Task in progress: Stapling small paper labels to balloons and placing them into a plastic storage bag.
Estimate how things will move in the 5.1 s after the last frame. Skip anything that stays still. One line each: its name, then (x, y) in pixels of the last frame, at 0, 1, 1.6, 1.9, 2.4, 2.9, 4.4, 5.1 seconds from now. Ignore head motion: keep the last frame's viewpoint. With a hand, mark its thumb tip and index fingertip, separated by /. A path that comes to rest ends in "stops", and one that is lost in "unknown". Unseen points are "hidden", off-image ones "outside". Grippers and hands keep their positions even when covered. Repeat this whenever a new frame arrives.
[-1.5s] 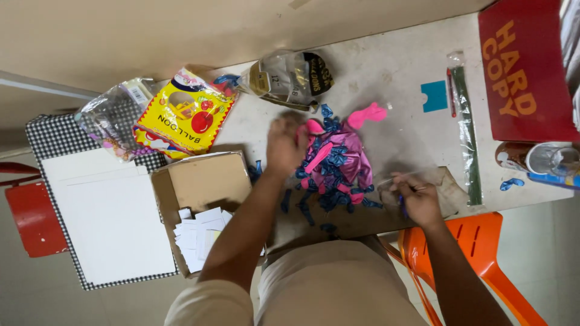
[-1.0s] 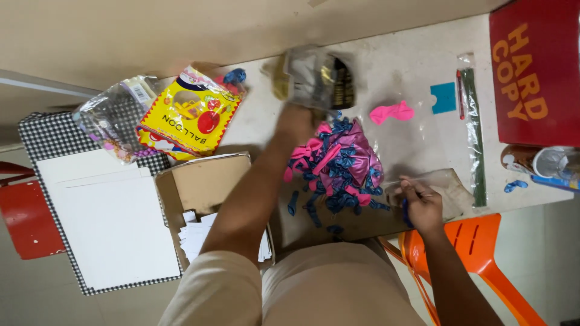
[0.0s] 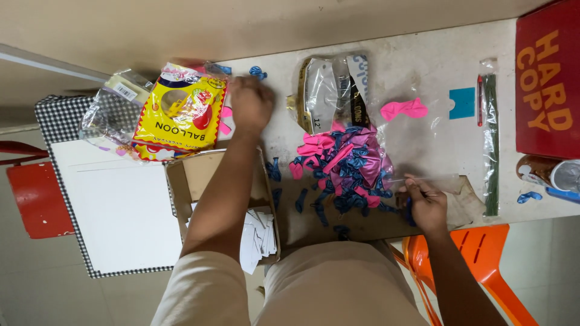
clear, black and gold balloon bag: (331, 93) (331, 93) (396, 99) (411, 80) (411, 80) (411, 80) (411, 80) (501, 135)
yellow balloon packet: (181, 110) (181, 110) (181, 110) (153, 117) (169, 112) (162, 122) (154, 126) (154, 126)
clear plastic sleeve with pink balloons: (415, 140) (424, 119) (410, 127) (423, 111) stops
blue stapler: (409, 212) (412, 196) hidden hidden hidden hidden hidden hidden
pile of pink and blue balloons: (344, 168) (344, 168) (344, 168) (344, 168) (344, 168) (344, 168) (348, 157) (358, 166)
left hand: (267, 92)/(262, 84) (304, 128)/(307, 120) (278, 111)/(270, 97) (226, 119)/(193, 114) (263, 117)/(262, 97) (220, 116)/(207, 105) (316, 123)/(311, 122) (367, 124)/(361, 103)
right hand: (409, 181)/(405, 177) (420, 164)/(414, 162) (359, 151)/(361, 141) (368, 124)/(377, 101) (373, 158)/(376, 139) (360, 171)/(361, 155) (406, 135)/(424, 132) (486, 152)/(488, 146)

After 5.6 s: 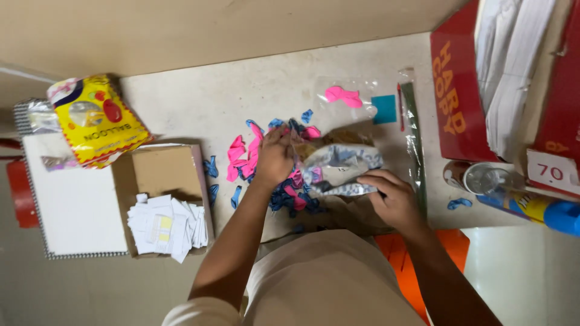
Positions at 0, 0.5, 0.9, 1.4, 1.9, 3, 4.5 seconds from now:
clear, black and gold balloon bag: (340, 168) (251, 240) (201, 301) outside outside (191, 272) (138, 323)
blue stapler: hidden hidden (284, 258) (283, 293) (301, 291) hidden (326, 211)
pile of pink and blue balloons: (272, 165) (258, 177) stops
left hand: (292, 151)/(297, 139) (258, 201)/(260, 192) (230, 229)/(231, 232) (226, 250)/(233, 247) (252, 292)/(255, 265) (194, 258)/(200, 269) (182, 288)/(193, 293)
right hand: (371, 189)/(363, 177) (309, 218)/(293, 214) (277, 230)/(271, 217) (268, 245)/(275, 255) (286, 245)/(291, 256) (267, 186)/(265, 177) (235, 208)/(230, 203)

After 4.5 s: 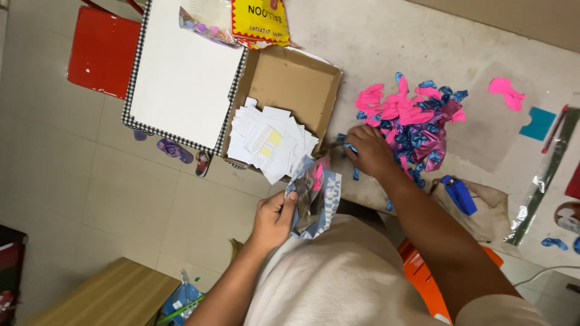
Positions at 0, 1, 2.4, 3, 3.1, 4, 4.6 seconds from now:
clear, black and gold balloon bag: (314, 196) (351, 152) (376, 150) (358, 150) (359, 149) (350, 151) (354, 152)
left hand: (294, 193)/(295, 205) (331, 155)/(326, 157) (367, 154)/(359, 157) (341, 155)/(340, 158) (341, 154)/(339, 156) (334, 152)/(331, 154) (342, 156)/(341, 156)
right hand: (347, 150)/(347, 142) (389, 127)/(386, 117) (428, 154)/(429, 148) (418, 93)/(423, 75) (410, 93)/(420, 77) (394, 97)/(407, 79) (400, 115)/(400, 111)

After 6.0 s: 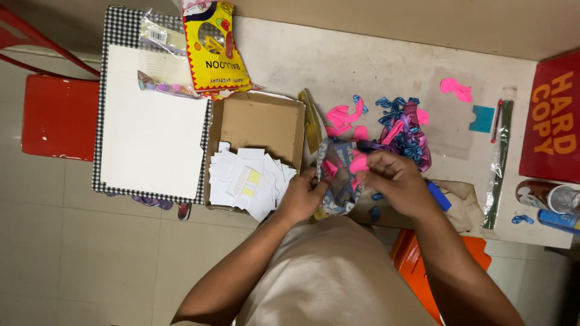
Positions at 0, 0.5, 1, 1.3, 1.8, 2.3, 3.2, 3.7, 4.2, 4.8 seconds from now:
clear, black and gold balloon bag: (337, 175) (336, 176) (343, 181) (340, 190) (345, 182) (338, 190) (334, 192) (343, 193) (346, 191) (367, 173)
left hand: (328, 180)/(326, 182) (328, 182)/(326, 183) (333, 194)/(331, 193) (330, 200)/(331, 202) (332, 191)/(330, 195) (325, 200)/(321, 202) (327, 203)/(321, 207) (335, 204)/(331, 204) (338, 203)/(334, 202) (358, 181)/(356, 181)
right hand: (367, 172)/(363, 165) (349, 183)/(347, 184) (359, 120)/(356, 109) (364, 119)/(363, 113) (366, 153)/(360, 148) (353, 115)/(351, 107) (345, 132)/(340, 123) (365, 155)/(359, 154) (352, 141)/(349, 138) (411, 161)/(409, 155)

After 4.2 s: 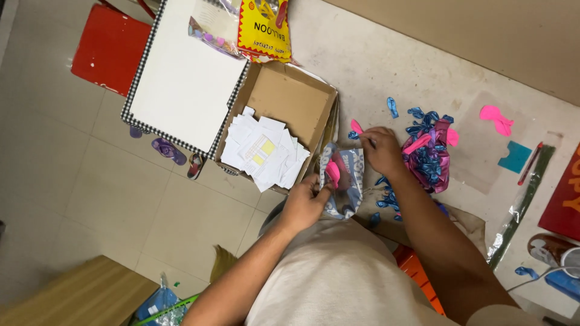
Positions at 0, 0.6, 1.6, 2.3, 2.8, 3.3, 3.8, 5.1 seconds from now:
clear, black and gold balloon bag: (342, 179) (367, 169) (363, 179) (351, 173) (354, 174) (359, 171) (370, 174) (374, 172)
left hand: (331, 187)/(328, 187) (356, 173)/(355, 174) (352, 187)/(348, 187) (336, 177)/(335, 175) (337, 176)/(337, 173) (345, 174)/(342, 173) (355, 178)/(352, 176) (358, 170)/(357, 167)
right hand: (364, 140)/(361, 136) (416, 173)/(415, 167) (409, 156)/(405, 151) (385, 146)/(382, 141) (389, 147)/(386, 142) (399, 153)/(394, 148) (398, 168)/(397, 157) (413, 184)/(416, 181)

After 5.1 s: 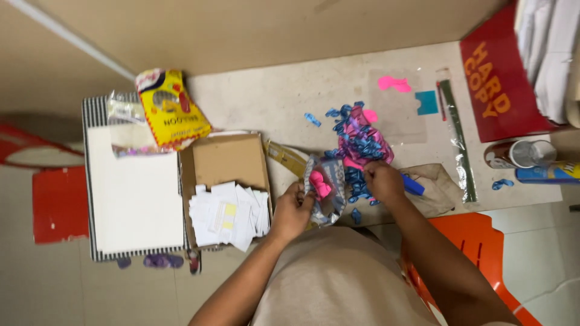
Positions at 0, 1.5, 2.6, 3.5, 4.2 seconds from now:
clear, black and gold balloon bag: (324, 187) (334, 170) (366, 117) (363, 115) (297, 150)
clear plastic sleeve with pink balloons: (396, 105) (396, 105) (393, 99) (392, 92) (374, 57)
left hand: (310, 194)/(309, 191) (327, 182)/(322, 180) (351, 128)/(349, 125) (354, 126)/(351, 125) (287, 163)/(285, 162)
right hand: (366, 172)/(366, 168) (354, 174)/(351, 168) (389, 105)/(389, 99) (393, 79)/(415, 63) (383, 56)/(378, 55)

